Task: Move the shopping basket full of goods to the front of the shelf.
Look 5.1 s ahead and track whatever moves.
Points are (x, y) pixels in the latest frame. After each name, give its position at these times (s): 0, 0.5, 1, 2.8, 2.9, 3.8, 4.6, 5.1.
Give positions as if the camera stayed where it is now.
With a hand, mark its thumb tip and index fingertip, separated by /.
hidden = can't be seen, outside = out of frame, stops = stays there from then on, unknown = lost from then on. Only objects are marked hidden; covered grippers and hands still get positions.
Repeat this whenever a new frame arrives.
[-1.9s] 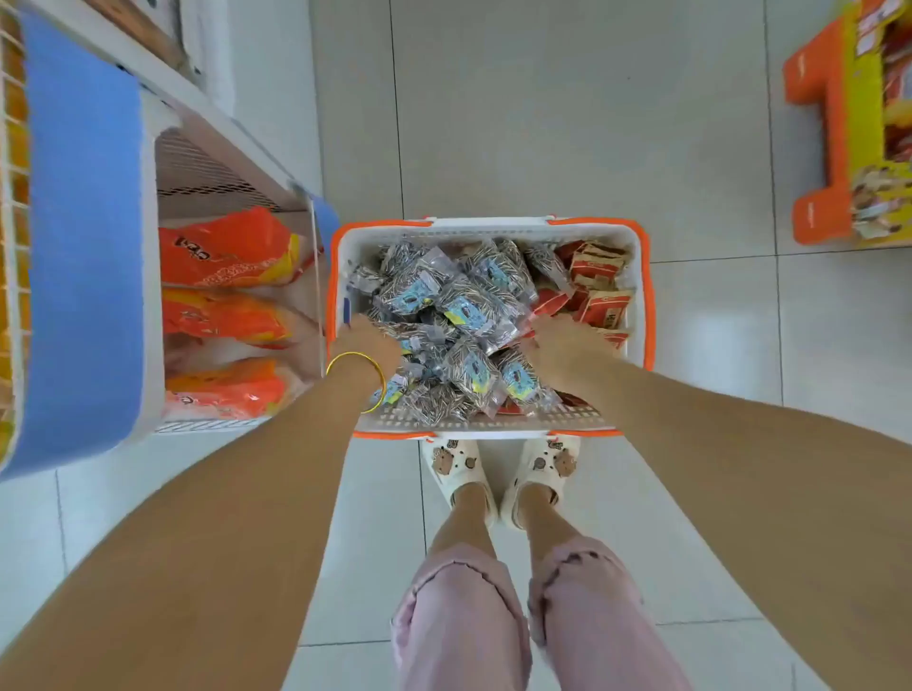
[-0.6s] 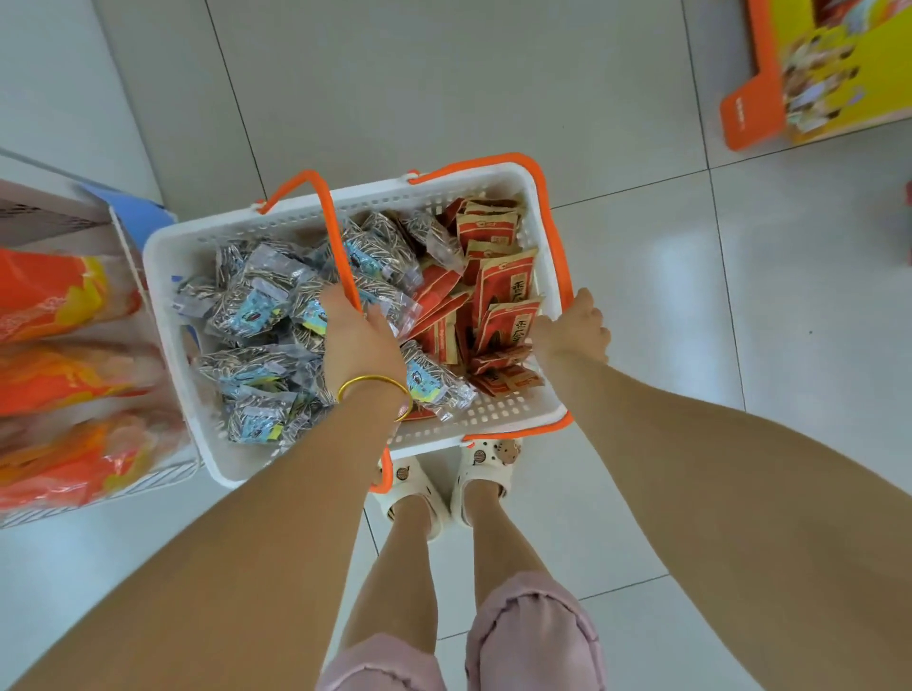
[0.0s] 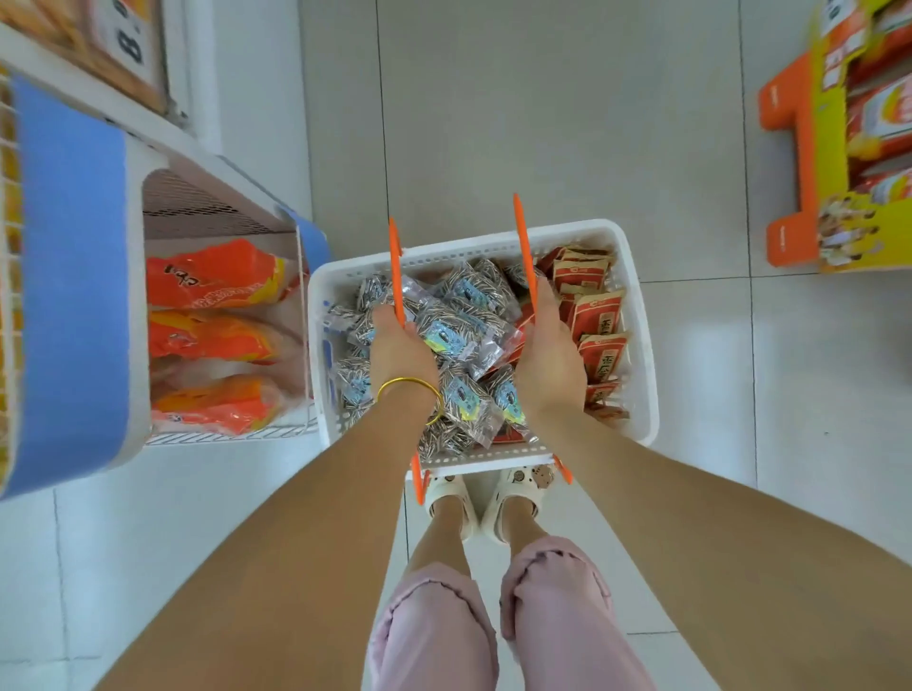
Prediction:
white shopping basket with orange handles: (482, 349) (497, 406) outside hidden outside outside outside outside
left hand: (403, 321)/(397, 317) (376, 430)/(379, 430) outside unknown
right hand: (544, 340)/(552, 270) (573, 344)/(561, 279) outside unknown

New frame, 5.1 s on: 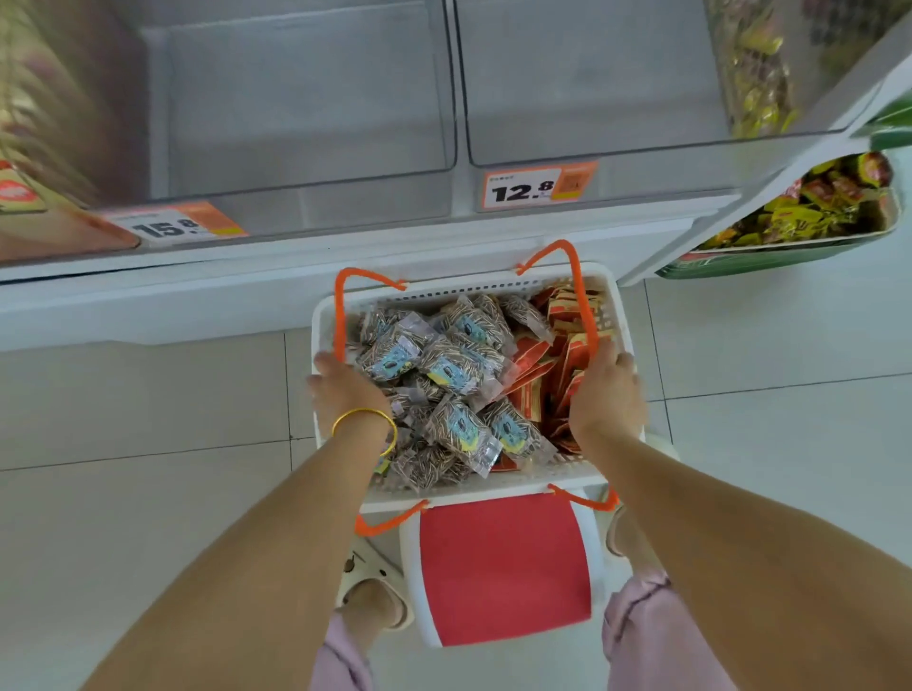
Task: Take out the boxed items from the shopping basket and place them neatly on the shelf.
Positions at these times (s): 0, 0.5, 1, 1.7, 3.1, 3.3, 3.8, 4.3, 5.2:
clear plastic bin with 15.8 price tag: (285, 117) (285, 117) (264, 90) (271, 73) (255, 119) (289, 131) stops
clear plastic bin with 12.8 price tag: (620, 93) (620, 93) (626, 70) (647, 41) (650, 96) (634, 102) stops
bunch of red sunflower seed packets: hidden hidden hidden hidden hidden hidden (571, 350) (568, 364) (634, 42)
left hand: (352, 380)/(338, 358) (463, 285)/(479, 249) (391, 189)/(402, 156) (351, 186)/(395, 146) (403, 265)/(432, 215) (468, 323)/(500, 305) (527, 347)/(546, 347) (580, 386)/(585, 322) (620, 84)/(589, 69)
right hand: (597, 375)/(607, 344) (506, 312)/(490, 296) (489, 190)/(484, 162) (516, 159)/(501, 151) (513, 231)/(504, 202) (581, 295)/(557, 274) (590, 377)/(587, 341) (596, 342)/(613, 345) (609, 147)/(592, 119)

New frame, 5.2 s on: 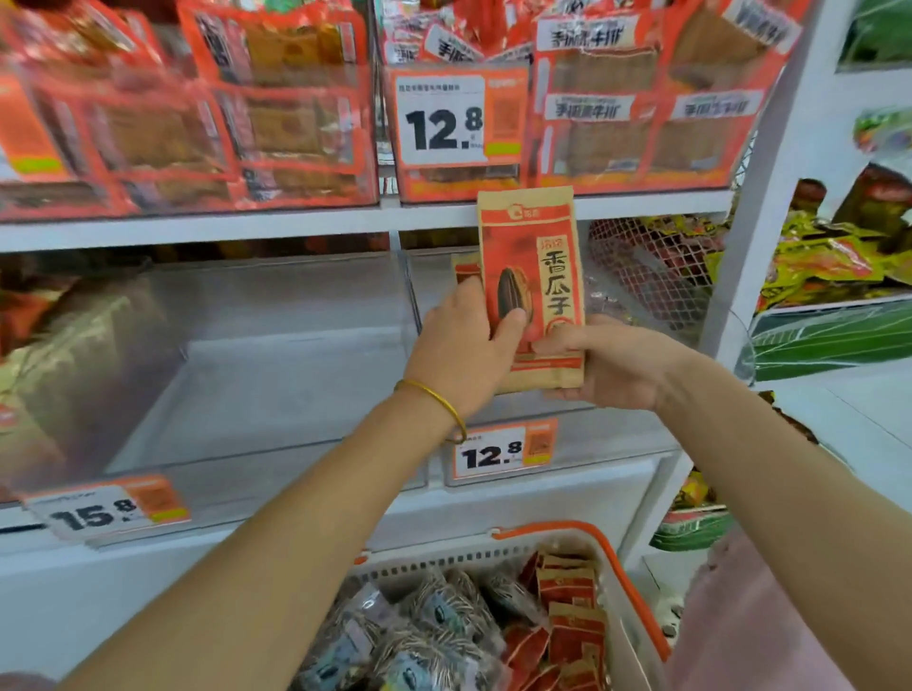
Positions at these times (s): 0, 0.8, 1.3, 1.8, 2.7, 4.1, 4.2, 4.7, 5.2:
bunch of red sunflower seed packets: (527, 289) (446, 318) (436, 295) (438, 297) (467, 359) (467, 359) (467, 359) (467, 359) (441, 293)
bunch of red sunflower seed packets: hidden hidden hidden hidden (569, 619) (542, 551) (553, 530) (601, 442) (481, 363)
left hand: (523, 306)/(503, 308) (445, 364)/(442, 316) (438, 356)/(439, 292) (448, 355)/(440, 297) (483, 603)/(496, 601) (541, 540)/(514, 514) (523, 530)/(511, 508) (579, 372)/(582, 396) (446, 349)/(447, 322)
right hand: (527, 344)/(511, 333) (437, 341)/(467, 305) (447, 316)/(461, 309) (446, 327)/(467, 317) (597, 572)/(579, 545) (556, 587)/(546, 542) (593, 562)/(572, 518) (638, 491)/(573, 455) (454, 361)/(463, 366)

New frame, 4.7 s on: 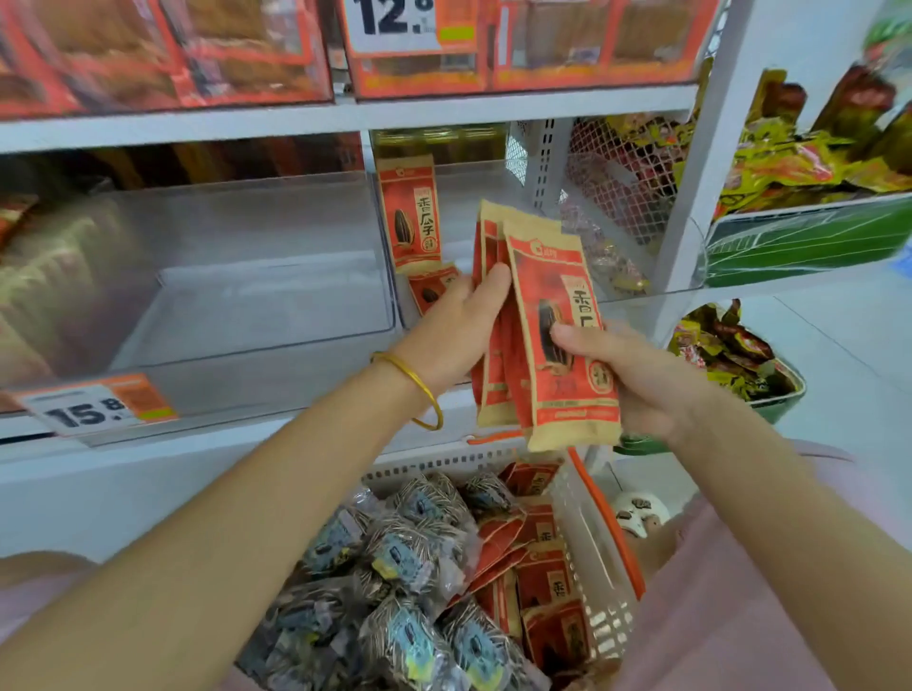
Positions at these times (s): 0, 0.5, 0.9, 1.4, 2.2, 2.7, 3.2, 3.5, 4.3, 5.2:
bunch of red sunflower seed packets: (412, 217) (406, 200) (404, 192) (397, 157) hidden hidden hidden hidden hidden hidden
bunch of red sunflower seed packets: (549, 328) (453, 279) (450, 284) (421, 234) (421, 231) (421, 232) (413, 235) stops
bunch of red sunflower seed packets: hidden hidden hidden hidden hidden hidden (518, 458) (521, 473) (563, 476) (511, 474)
left hand: (525, 257)/(534, 288) (411, 255)/(415, 232) (404, 257)/(398, 211) (403, 255)/(396, 221) (402, 254)/(396, 210) (405, 254)/(398, 208) (439, 429)/(459, 418) (438, 481)/(456, 479) (499, 549)/(485, 519) (460, 472)/(469, 454)
right hand: (564, 350)/(519, 334) (424, 273)/(434, 280) (427, 287)/(454, 261) (405, 255)/(439, 215) (400, 281)/(438, 248) (406, 276)/(458, 235) (516, 430)/(508, 416) (542, 465)/(530, 460) (580, 435)/(568, 432) (564, 419)/(550, 417)

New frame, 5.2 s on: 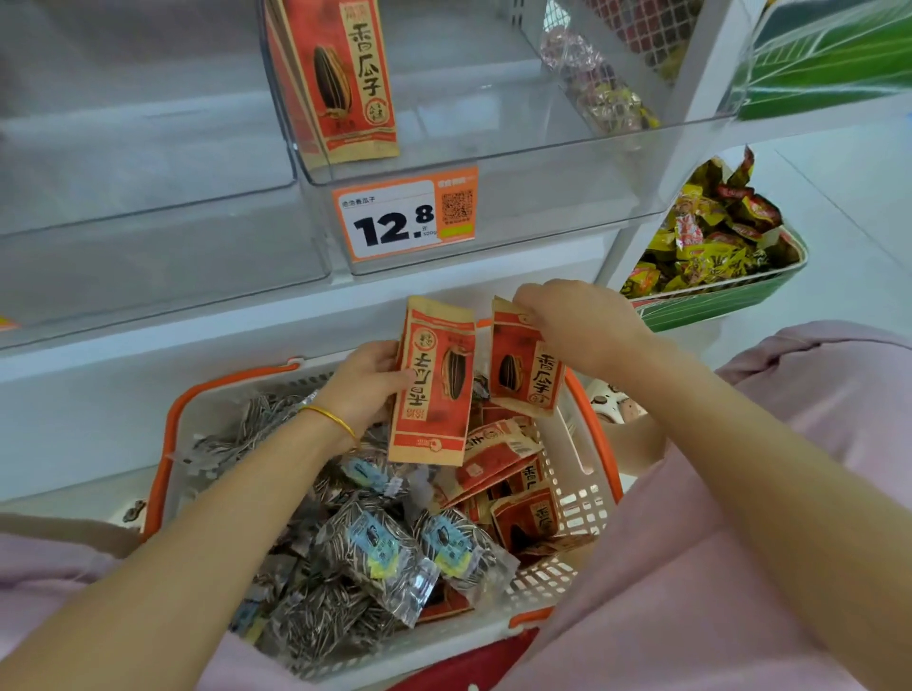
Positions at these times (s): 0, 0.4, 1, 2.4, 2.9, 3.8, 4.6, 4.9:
bunch of red sunflower seed packets: (477, 373) (469, 415) (472, 416) (392, 46) (371, 95) (367, 92) (360, 100) (360, 100)
left hand: (417, 374)/(428, 353) (417, 414)/(434, 373) (425, 376)/(417, 351) (329, 81)/outside (340, 94)/outside (336, 91)/outside (343, 226)/(363, 176) (389, 388)/(404, 387)
right hand: (540, 307)/(524, 305) (464, 355)/(473, 352) (441, 331)/(458, 334) (372, 37)/outside (367, 163)/(387, 84) (340, 97)/(392, 76) (425, 129)/(430, 79) (500, 403)/(494, 382)

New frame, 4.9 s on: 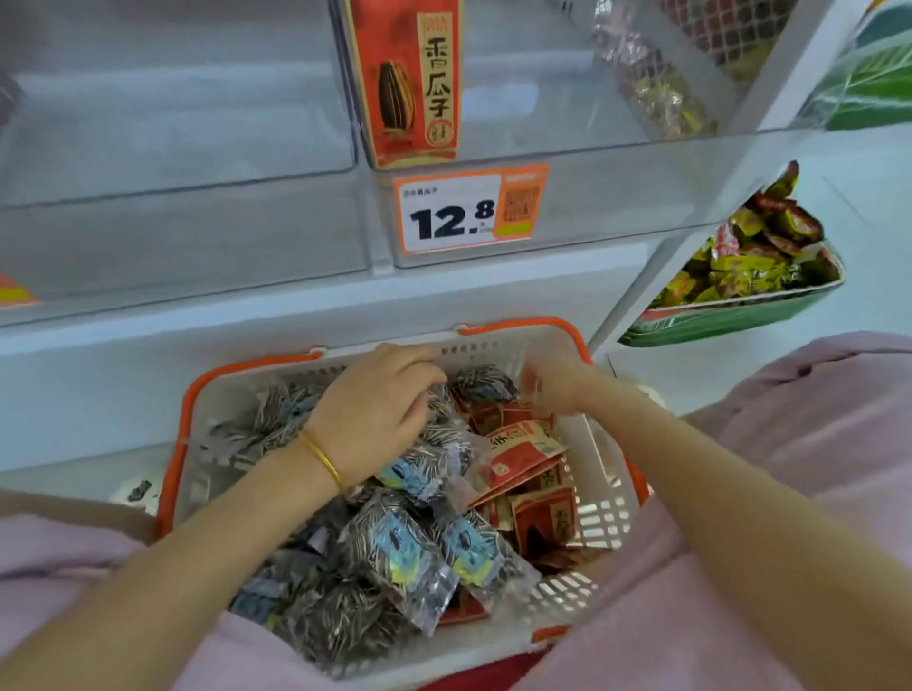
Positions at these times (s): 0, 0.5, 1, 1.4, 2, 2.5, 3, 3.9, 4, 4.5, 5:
bunch of red sunflower seed packets: (510, 459) (502, 473) (538, 461) (487, 405) (490, 427) (548, 310) (440, 12) (422, 99) (415, 84) (426, 111) (426, 111)
left hand: (429, 391)/(439, 389) (455, 414)/(472, 405) (458, 393)/(470, 355) (445, 369)/(445, 346) (444, 352)/(463, 347) (549, 292)/(521, 210) (407, 66)/outside (423, 111)/outside (420, 92)/outside (439, 416)/(451, 384) (437, 415)/(446, 393)
right hand: (531, 410)/(523, 387) (521, 533)/(487, 437) (554, 460)/(532, 428) (511, 418)/(500, 380) (499, 363)/(514, 347) (542, 345)/(509, 279) (408, 69)/(452, 22) (428, 137)/(471, 70) (448, 94)/(497, 11) (536, 422)/(524, 395) (548, 432)/(543, 435)

